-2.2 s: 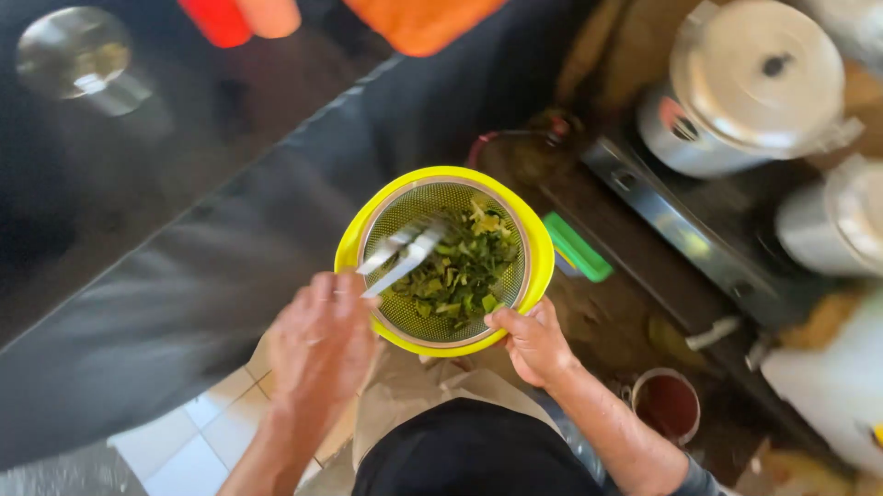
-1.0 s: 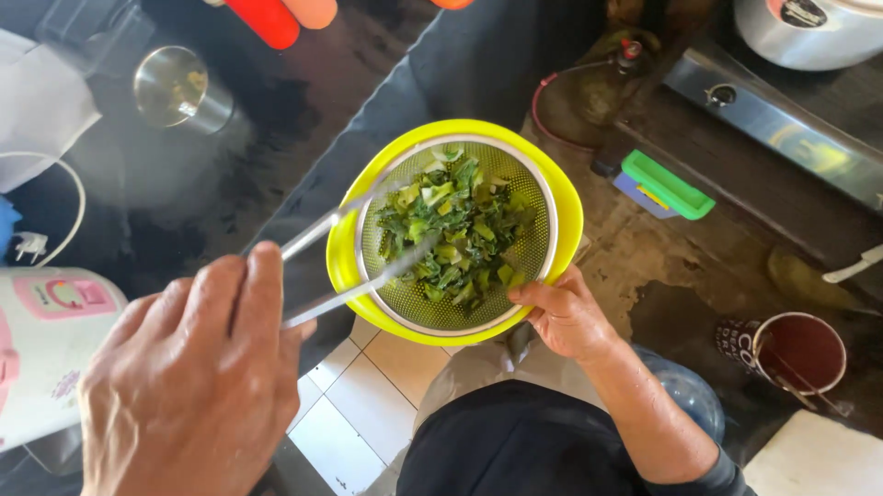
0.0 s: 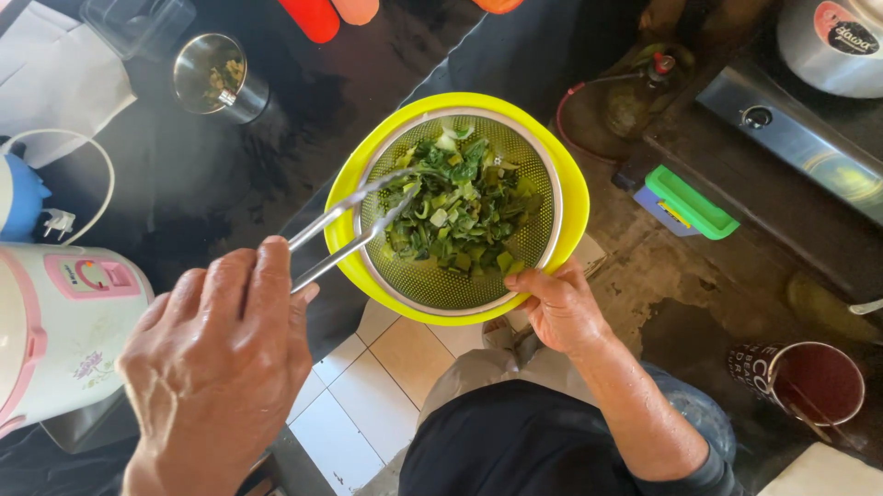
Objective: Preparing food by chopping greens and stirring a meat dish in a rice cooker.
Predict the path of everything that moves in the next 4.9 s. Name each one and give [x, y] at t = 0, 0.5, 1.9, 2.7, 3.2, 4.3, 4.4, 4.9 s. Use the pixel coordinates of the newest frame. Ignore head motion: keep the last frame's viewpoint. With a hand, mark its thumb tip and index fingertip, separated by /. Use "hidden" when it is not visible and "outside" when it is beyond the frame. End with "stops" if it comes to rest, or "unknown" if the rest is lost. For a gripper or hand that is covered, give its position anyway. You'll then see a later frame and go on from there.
yellow-rimmed metal colander of greens: [457, 209] [459, 202] [459, 213] [453, 217] [457, 227] [570, 206] [569, 214] [578, 202]
metal tongs: [335, 238] [352, 254] [369, 242] [340, 242] [373, 262] [524, 265] [510, 251] [537, 250]
left hand: [305, 290]/[275, 243] [316, 309]/[295, 263] [348, 289]/[324, 242] [323, 286]/[291, 242] [361, 312]/[344, 270] [512, 302]/[507, 275] [511, 290]/[502, 262] [538, 310]/[507, 261]
right hand: [516, 278]/[509, 257] [516, 272]/[511, 250] [512, 281]/[507, 262] [505, 281]/[504, 264] [510, 289]/[508, 282] [624, 258]/[617, 234] [627, 261]/[619, 242] [636, 247]/[626, 230]

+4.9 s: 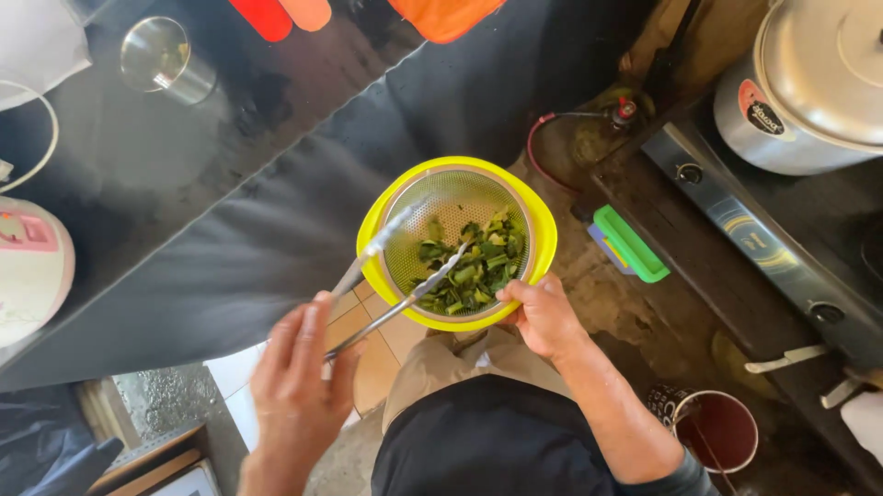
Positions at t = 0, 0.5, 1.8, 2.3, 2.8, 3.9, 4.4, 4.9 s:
yellow-rimmed metal colander of greens: [457, 244] [425, 249] [52, 91] stops
metal tongs: [379, 287] [376, 294] [37, 135] stops
left hand: [357, 341]/[328, 295] [368, 337]/[332, 303] outside outside outside [120, 268]/[128, 254] unknown
right hand: [504, 292]/[500, 275] [478, 276]/[475, 269] [259, 196]/[254, 190] unknown

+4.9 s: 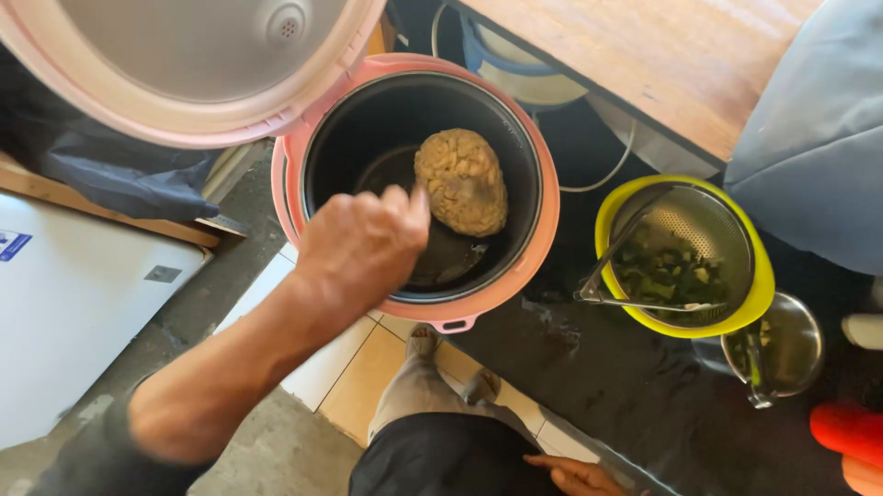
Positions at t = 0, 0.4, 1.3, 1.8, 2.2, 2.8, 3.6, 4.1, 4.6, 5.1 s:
metal spoon: [444, 194] [430, 206] [445, 170] [441, 218] [450, 213] [448, 138] [427, 148] [408, 218] [434, 219] [394, 214]
lump of diced cooked meat: [461, 182] [458, 185] [465, 185] [468, 179] [467, 185] [469, 202] [455, 167] [447, 179] [452, 187] [449, 189]
left hand: [391, 219]/[399, 200] [379, 218]/[389, 200] [367, 193]/[407, 166] [365, 227]/[408, 208] [393, 217]/[410, 203] [380, 162]/[408, 138] [359, 188]/[391, 158] [335, 235]/[371, 206] [381, 228]/[374, 235] [363, 227]/[365, 233]
right hand: [552, 475]/[531, 465] [548, 459]/[531, 460] [556, 422]/[537, 412] [521, 471]/[516, 471] [523, 395]/[531, 376] [516, 290]/[548, 250] [513, 297]/[548, 255] [512, 297]/[547, 253] [512, 297]/[543, 254] [511, 301]/[541, 257]

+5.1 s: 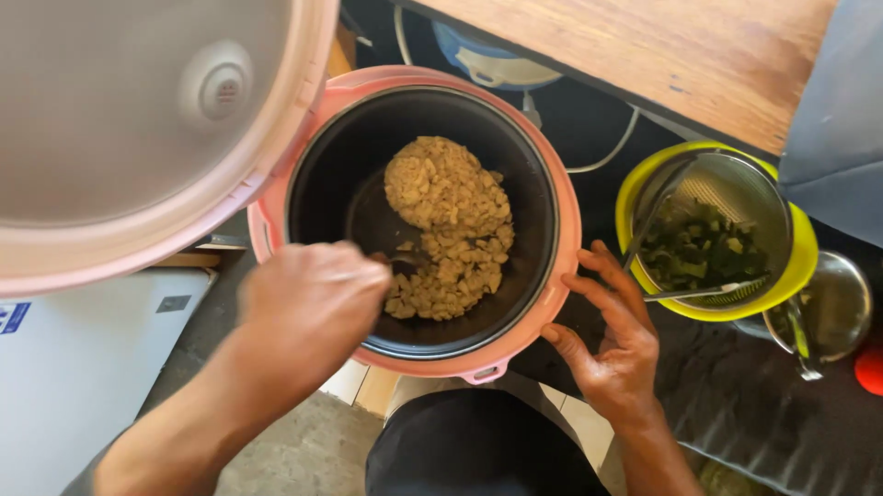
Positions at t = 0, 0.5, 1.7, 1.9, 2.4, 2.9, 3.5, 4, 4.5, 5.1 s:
metal spoon: [395, 260] [390, 247] [398, 220] [407, 202] [444, 187] [435, 198] [470, 192] [475, 176] [404, 209] hidden
lump of diced cooked meat: [447, 207] [450, 206] [445, 213] [441, 220] [451, 217] [445, 214] [458, 212] [469, 229] [441, 236] [444, 224]
left hand: [364, 285]/[367, 287] [326, 289]/[349, 265] [335, 267]/[364, 222] [347, 262]/[374, 218] [385, 239]/[387, 228] [394, 236]/[375, 247] [421, 235]/[413, 232] [427, 214]/[417, 219] [379, 229]/[361, 241] [375, 189]/[368, 196]

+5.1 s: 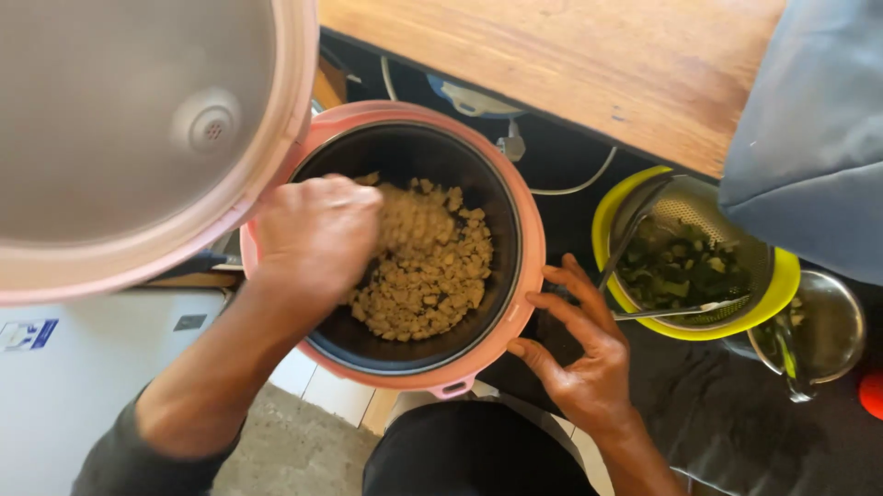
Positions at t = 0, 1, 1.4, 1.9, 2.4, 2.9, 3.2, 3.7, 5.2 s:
metal spoon: hidden [352, 254] [363, 281] [407, 257] [369, 239] [375, 259] [401, 249] [400, 228] [330, 273]
lump of diced cooked meat: [419, 251] [418, 253] [417, 253] [420, 258] [420, 248] [415, 256] [417, 247] [421, 256] [398, 260]
left hand: [354, 219]/[348, 226] [294, 292]/[304, 273] [324, 302]/[330, 287] [359, 281]/[353, 288] [339, 295]/[345, 278] [332, 292]/[331, 287] [373, 283]/[368, 285] [372, 257]/[369, 256] [288, 312]/[285, 312]

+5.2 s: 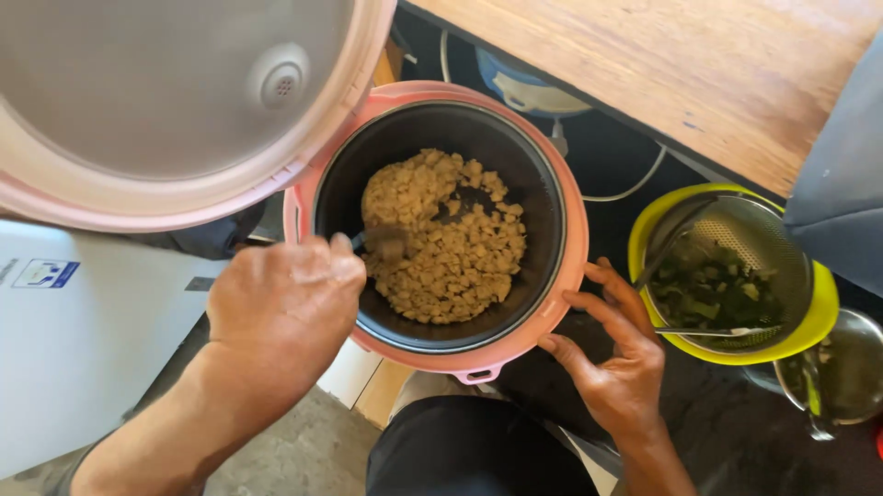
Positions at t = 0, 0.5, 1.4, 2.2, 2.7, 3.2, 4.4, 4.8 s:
metal spoon: [370, 238] [348, 208] [410, 224] [457, 232] [382, 194] [372, 179] [413, 187] [448, 174]
lump of diced cooked meat: [439, 234] [441, 231] [448, 234] [455, 221] [454, 236] [450, 233] [455, 239] [463, 245]
left hand: [325, 270]/[321, 271] [315, 259]/[311, 258] [364, 247]/[365, 230] [402, 258]/[405, 243] [349, 228]/[344, 229] [306, 242]/[338, 187] [375, 222]/[379, 210] [413, 196]/[402, 199]

